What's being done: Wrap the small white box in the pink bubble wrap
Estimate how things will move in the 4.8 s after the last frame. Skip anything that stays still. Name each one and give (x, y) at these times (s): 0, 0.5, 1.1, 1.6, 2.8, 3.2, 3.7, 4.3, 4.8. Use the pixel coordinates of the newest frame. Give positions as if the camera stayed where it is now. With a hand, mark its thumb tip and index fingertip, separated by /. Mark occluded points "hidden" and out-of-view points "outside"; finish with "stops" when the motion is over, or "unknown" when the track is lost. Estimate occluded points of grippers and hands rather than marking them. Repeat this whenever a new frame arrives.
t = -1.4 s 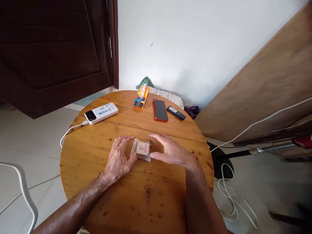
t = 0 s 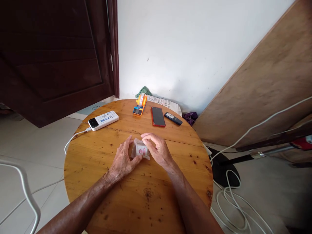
small white box with red logo: (141, 151) (141, 163) (140, 164) (140, 171) (141, 156) stops
pink bubble wrap sheet: (141, 150) (143, 156) (142, 154) (142, 157) (143, 148) (142, 145) stops
left hand: (140, 155)/(132, 136) (143, 162)/(135, 139) (137, 150)/(136, 156) (137, 155)/(139, 145) (135, 153)/(133, 153) (125, 144)/(123, 143) (127, 145)/(127, 136) (131, 142)/(131, 136) (126, 140)/(125, 133)
right hand: (145, 139)/(142, 142) (155, 130)/(152, 133) (146, 140)/(146, 130) (151, 135)/(153, 137) (153, 140)/(154, 145) (162, 142)/(162, 146) (157, 136)/(158, 128) (152, 137)/(150, 137) (155, 134)/(154, 140)

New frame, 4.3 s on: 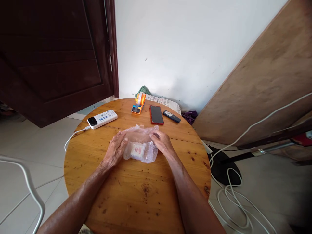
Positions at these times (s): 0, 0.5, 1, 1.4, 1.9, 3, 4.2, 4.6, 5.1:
small white box with red logo: (138, 150) (138, 150) (138, 150) (136, 150) (167, 141) (171, 143) (171, 143) (170, 142) (140, 147)
pink bubble wrap sheet: (140, 143) (138, 142) (138, 147) (133, 153) stops
left hand: (129, 139)/(129, 134) (124, 137)/(123, 131) (115, 134)/(124, 143) (123, 149)/(127, 143) (137, 172)/(136, 141) (136, 159)/(135, 142) (141, 162)/(138, 144) (140, 161)/(137, 143) (122, 142)/(128, 137)
right hand: (150, 135)/(148, 135) (153, 132)/(152, 138) (147, 178)/(141, 179) (141, 154)/(140, 143) (168, 145)/(165, 138) (143, 138)/(143, 132) (146, 137)/(145, 132) (169, 146)/(167, 134) (137, 151)/(137, 140)

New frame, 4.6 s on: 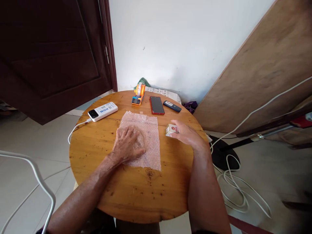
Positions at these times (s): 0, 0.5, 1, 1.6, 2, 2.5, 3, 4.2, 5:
small white box with red logo: (172, 131) (143, 135) (139, 140) (138, 140) (138, 140) (138, 140) (139, 140) (140, 139) (140, 145)
pink bubble wrap sheet: (139, 140) (139, 140) (139, 140) (139, 140) (139, 140) (137, 138) (137, 134) (137, 129) (138, 133)
left hand: (143, 150)/(139, 134) (125, 132)/(130, 128) (125, 133)/(130, 130) (126, 133)/(131, 131) (127, 132)/(131, 130) (129, 153)/(133, 145) (131, 151)/(132, 152) (136, 137)/(136, 139) (138, 140)/(137, 143)
right hand: (171, 134)/(169, 123) (140, 140)/(139, 129) (142, 144)/(136, 134) (144, 146)/(142, 139) (148, 164)/(145, 165) (148, 146)/(146, 151) (147, 148)/(141, 134) (145, 144)/(143, 135) (151, 141)/(150, 142)

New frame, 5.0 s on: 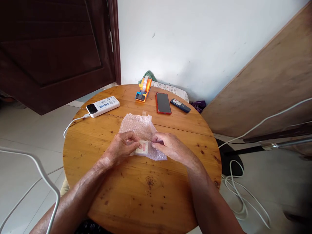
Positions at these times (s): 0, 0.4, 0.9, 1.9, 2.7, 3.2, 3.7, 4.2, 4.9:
pink bubble wrap sheet: (140, 135) (138, 134) (136, 133) (138, 134) (139, 133) (141, 128) (142, 129) (148, 136) (149, 136)
left hand: (140, 143)/(138, 146) (140, 143)/(139, 142) (141, 142)/(141, 140) (120, 140)/(122, 133) (127, 144)/(122, 148) (139, 146)/(139, 150) (136, 150)/(143, 151) (135, 153)/(143, 150) (137, 153)/(144, 150)
right hand: (155, 144)/(153, 145) (154, 142)/(149, 139) (151, 141)/(143, 141) (135, 153)/(133, 146) (133, 152)/(135, 148) (145, 151)/(138, 141) (142, 150)/(137, 138) (162, 141)/(151, 132) (155, 142)/(161, 128)

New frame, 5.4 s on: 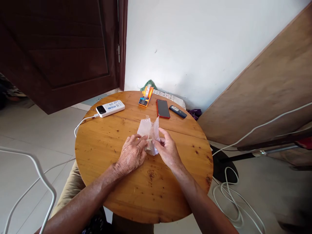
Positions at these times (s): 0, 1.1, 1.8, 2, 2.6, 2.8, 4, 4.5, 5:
pink bubble wrap sheet: (150, 136) (146, 134) (146, 134) (147, 134) (147, 135) (147, 134) (146, 133) (147, 129) (145, 140)
left hand: (141, 149)/(148, 146) (140, 151)/(146, 145) (143, 144)/(143, 146) (143, 145)/(144, 147) (144, 146)/(146, 147) (145, 146)/(146, 148) (144, 147)/(152, 140) (144, 144)/(150, 138) (143, 143)/(138, 129)
right hand: (153, 140)/(156, 128) (149, 148)/(149, 131) (159, 140)/(153, 133) (160, 129)/(154, 129) (153, 118)/(150, 114) (153, 118)/(149, 117) (148, 121)/(152, 124) (149, 119)/(151, 120) (151, 139)/(151, 141)

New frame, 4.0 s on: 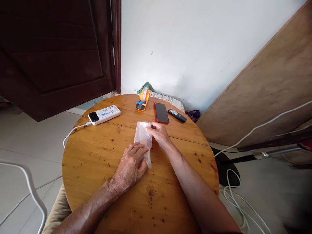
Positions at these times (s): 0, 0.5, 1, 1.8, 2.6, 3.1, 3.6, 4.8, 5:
small white box with red logo: hidden hidden hidden hidden (144, 171) (143, 169) (144, 168) (140, 164) (139, 164)
pink bubble wrap sheet: (143, 142) (144, 138) (142, 152) (142, 162) (144, 166) (144, 165) (144, 166) (140, 163) (139, 163)
left hand: (142, 159)/(150, 150) (141, 155)/(147, 148) (140, 154)/(135, 138) (139, 162)/(143, 154) (144, 159)/(143, 160) (146, 164)/(143, 146) (142, 161)/(141, 142) (141, 155)/(140, 141) (140, 155)/(139, 141)
right hand: (145, 128)/(150, 131) (146, 127)/(148, 127) (149, 152)/(148, 153) (148, 167)/(140, 167) (143, 173)/(149, 143) (146, 162)/(149, 144) (147, 150)/(148, 143) (145, 158)/(138, 152) (145, 159)/(138, 158)

